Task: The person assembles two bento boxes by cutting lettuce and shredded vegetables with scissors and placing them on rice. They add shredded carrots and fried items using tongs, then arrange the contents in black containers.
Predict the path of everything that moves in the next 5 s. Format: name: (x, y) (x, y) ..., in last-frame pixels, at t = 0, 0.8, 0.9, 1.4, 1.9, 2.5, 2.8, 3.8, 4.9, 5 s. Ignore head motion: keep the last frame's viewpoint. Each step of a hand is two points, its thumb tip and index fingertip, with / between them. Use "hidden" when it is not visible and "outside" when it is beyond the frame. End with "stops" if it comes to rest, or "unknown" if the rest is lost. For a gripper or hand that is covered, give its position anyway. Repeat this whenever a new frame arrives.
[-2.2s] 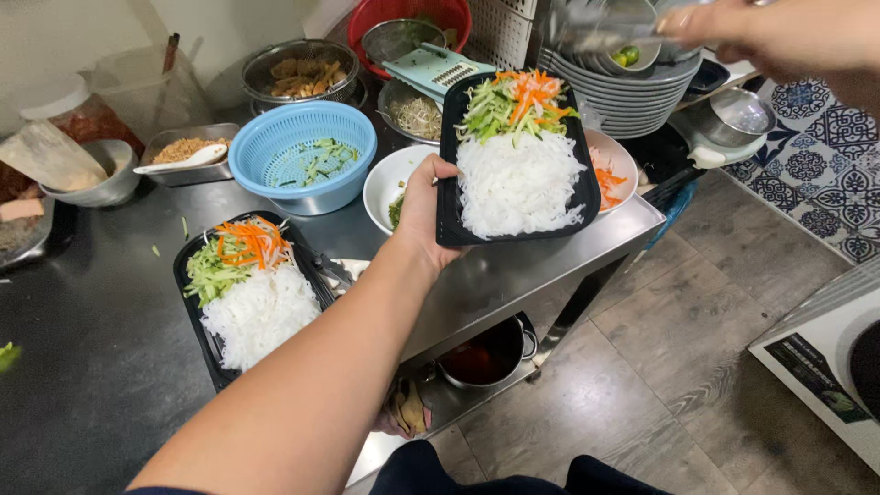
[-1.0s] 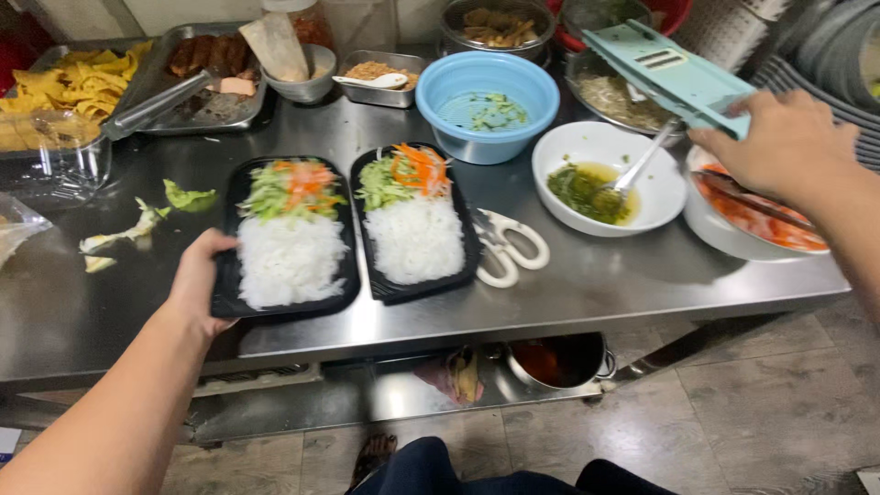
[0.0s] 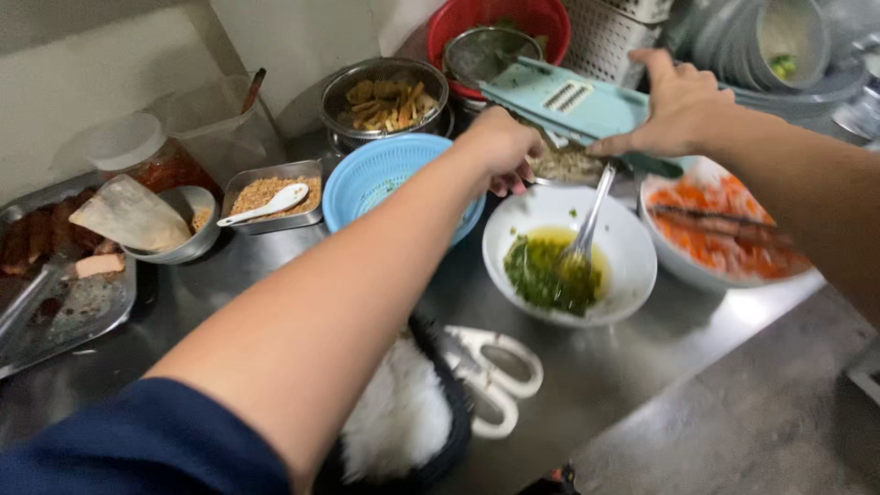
mint green mandoline slicer: (577, 110) (630, 100) (622, 107) (586, 112) hidden hidden hidden hidden hidden hidden
mesh strainer with white handle: (494, 60) (475, 60) (471, 38) outside hidden hidden hidden hidden hidden hidden
left hand: (540, 148)/(537, 159) (496, 98)/(496, 108) (470, 67)/(473, 75) (426, 71)/(427, 77) outside unknown
right hand: (596, 156)/(640, 51) (602, 124)/(638, 62) (594, 130)/(632, 70) (511, 10)/(505, 37) unknown

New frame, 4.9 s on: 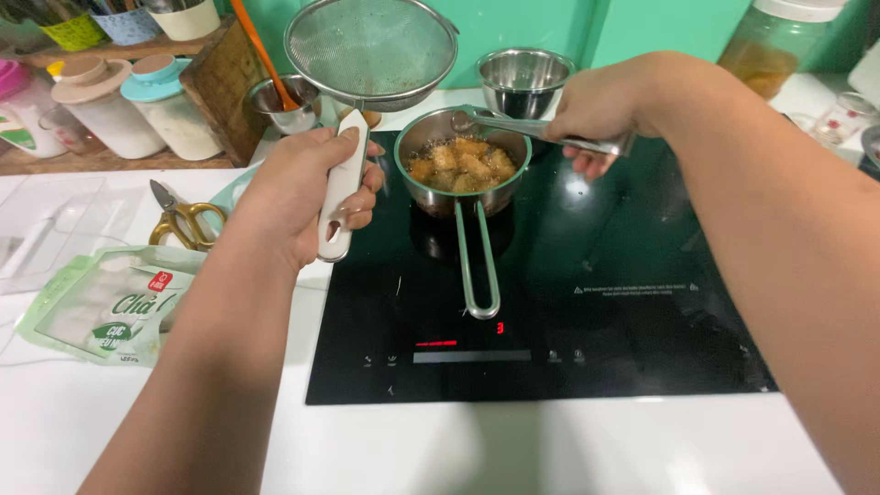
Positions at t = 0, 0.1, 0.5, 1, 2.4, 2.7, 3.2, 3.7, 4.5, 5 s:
mesh strainer with white handle: (370, 66) (372, 74) (366, 65) (375, 83) (416, 83) (408, 70) (414, 67) (431, 83) (417, 75) (432, 87)
long metal frying tongs: (536, 129) (539, 131) (505, 142) (547, 70) (495, 76) (587, 65) (509, 134) (510, 66) (520, 148) (520, 26)
fried spring roll: hidden hidden (442, 146) (469, 59) (454, 103) (444, 77) (448, 74) hidden hidden hidden
fried spring roll: hidden hidden hidden hidden hidden hidden (467, 134) (427, 58) (409, 78) (422, 88)
fried spring roll: hidden hidden hidden hidden hidden hidden hidden hidden (497, 160) (458, 38)
left hand: (353, 130)/(368, 149) (358, 136)/(373, 156) (350, 120)/(364, 145) (367, 138)/(374, 161) (409, 142)/(411, 161) (405, 123)/(408, 143) (413, 123)/(412, 144) (424, 140)/(425, 158) (421, 133)/(421, 154) (424, 148)/(429, 156)
right hand: (546, 126)/(563, 145) (543, 121)/(560, 141) (511, 136)/(528, 153) (572, 67)/(578, 82) (531, 74)/(543, 71) (627, 49)/(646, 82) (527, 146)/(547, 138) (542, 64)/(571, 79) (546, 132)/(568, 150) (556, 8)/(585, 50)

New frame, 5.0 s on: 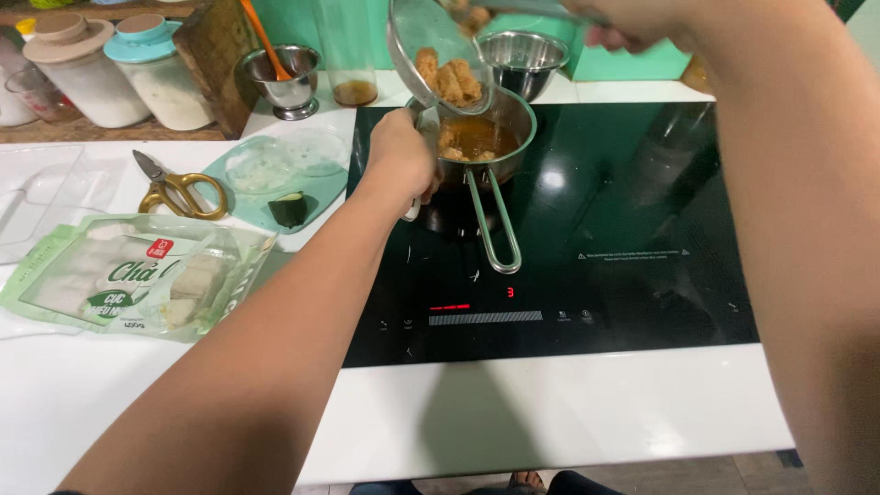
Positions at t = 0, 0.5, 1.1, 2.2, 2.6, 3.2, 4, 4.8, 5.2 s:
mesh strainer with white handle: (439, 66) (453, 65) (443, 50) (453, 60) (426, 57) (437, 39) (418, 63) (440, 38) (436, 41)
long metal frying tongs: (529, 7) (534, 63) (538, 118) (639, 39) (609, 38) (523, 111) (639, 11) (651, 68) (492, 139)
fried spring roll: (428, 67) (442, 63) (430, 41) hidden hidden hidden hidden hidden hidden
fried spring roll: (467, 16) (462, 29) (450, 22) hidden hidden hidden hidden hidden hidden
fried spring roll: hidden hidden hidden hidden hidden (465, 145) (519, 41) (449, 14) (444, 19)
left hand: (428, 129)/(432, 137) (445, 120)/(446, 139) (435, 100)/(430, 123) (440, 118)/(440, 137) (418, 110)/(413, 132) (430, 92)/(429, 115) (415, 126)/(415, 150) (424, 91)/(426, 113) (421, 96)/(424, 119)
right hand: outside/(590, 34) outside/(655, 18) (538, 98)/(558, 108) (648, 26)/(661, 60) (633, 13)/(633, 35) (527, 94)/(545, 112) (672, 5)/(676, 31) (642, 52)/(649, 37) (510, 159)/(513, 127)

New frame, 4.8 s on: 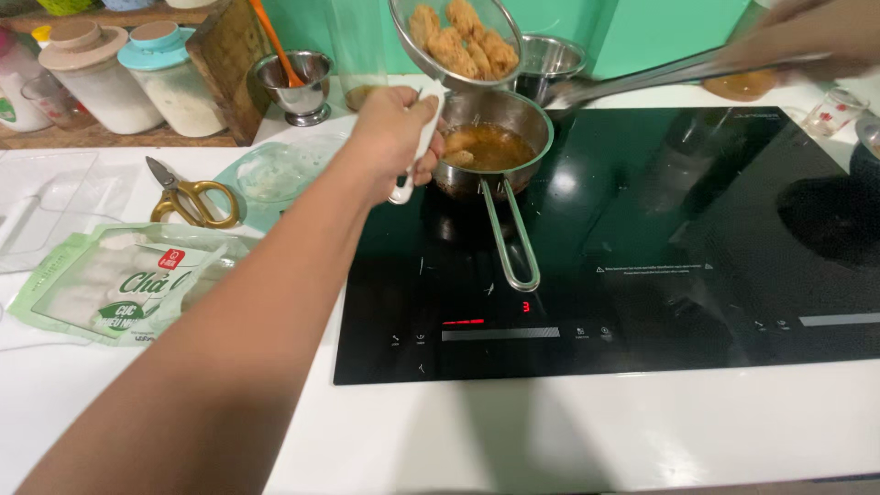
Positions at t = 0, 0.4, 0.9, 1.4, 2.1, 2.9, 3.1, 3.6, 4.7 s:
mesh strainer with white handle: (454, 44) (449, 48) (435, 64) (470, 66) (450, 45) (479, 76) (486, 73) (473, 56) (436, 154)
long metal frying tongs: (674, 74) (505, 147) (625, 108) (570, 116) (512, 124) (565, 7) outside hidden hidden
fried spring roll: (463, 19) (458, 24) (440, 44) hidden hidden hidden hidden hidden hidden
fried spring roll: hidden hidden (523, 113) (464, 39) (445, 14) hidden hidden hidden hidden
fried spring roll: hidden hidden hidden hidden (463, 130) (462, 17) (458, 50) (434, 32) hidden
left hand: (436, 99)/(438, 120) (433, 103)/(436, 126) (428, 122)/(430, 144) (453, 127)/(453, 150) (435, 100)/(437, 123) (470, 131)/(471, 157) (473, 127)/(474, 155) (458, 113)/(462, 138) (450, 109)/(457, 130)
right hand: (665, 59)/(672, 42) (524, 167)/(527, 135) (685, 105)/(694, 111) (636, 49)/(658, 45) (541, 139)/(549, 117) (605, 1)/(623, 26) outside/(649, 9) (715, 4)/outside (649, 360)/(621, 316)

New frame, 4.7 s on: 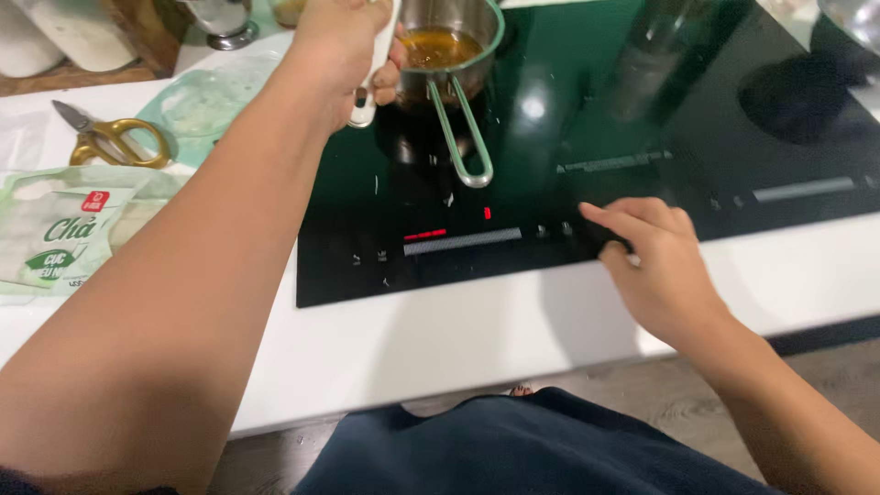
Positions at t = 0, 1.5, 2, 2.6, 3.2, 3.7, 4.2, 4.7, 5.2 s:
mesh strainer with white handle: (377, 55) outside outside outside outside outside outside outside outside
left hand: outside/(395, 24) outside/(438, 7) outside outside outside/(409, 0) outside outside outside outside
right hand: (613, 249)/(585, 210) outside/(396, 22) outside outside outside outside outside outside outside

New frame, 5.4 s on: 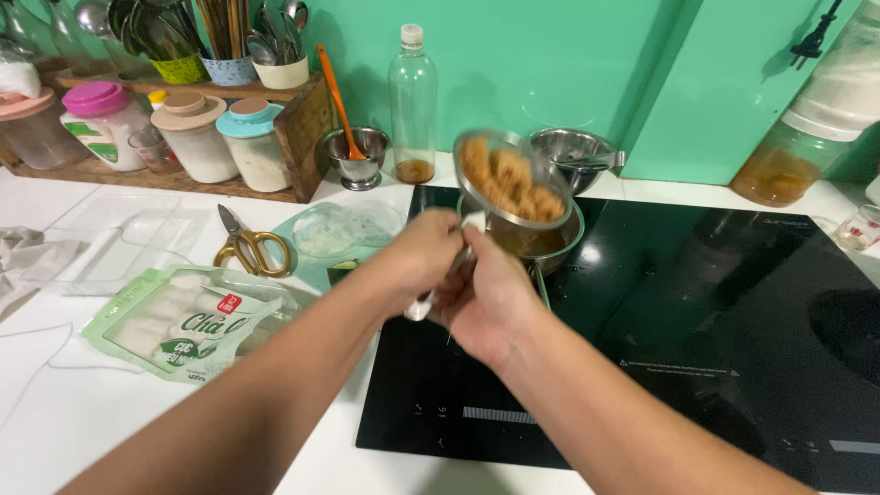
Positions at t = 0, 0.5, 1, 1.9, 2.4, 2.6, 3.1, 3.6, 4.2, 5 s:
mesh strainer with white handle: (510, 187) (512, 130) (514, 133) (514, 122) (533, 93) (509, 164) (520, 104) (462, 116) (470, 122) (521, 186)
left hand: (467, 228)/(476, 241) (460, 193)/(468, 205) (463, 192)/(468, 206) (462, 184)/(470, 196) (464, 138)/(473, 153) (474, 197)/(483, 211) (474, 142)/(481, 158) (470, 102)/(481, 125) (474, 114)/(492, 135) (485, 207)/(499, 221)
right hand: (471, 220)/(452, 240) (473, 187)/(443, 202) (471, 181)/(443, 197) (475, 175)/(447, 200) (479, 122)/(450, 152) (471, 188)/(438, 204) (475, 131)/(436, 144) (479, 80)/(434, 109) (488, 101)/(447, 126) (486, 197)/(449, 208)

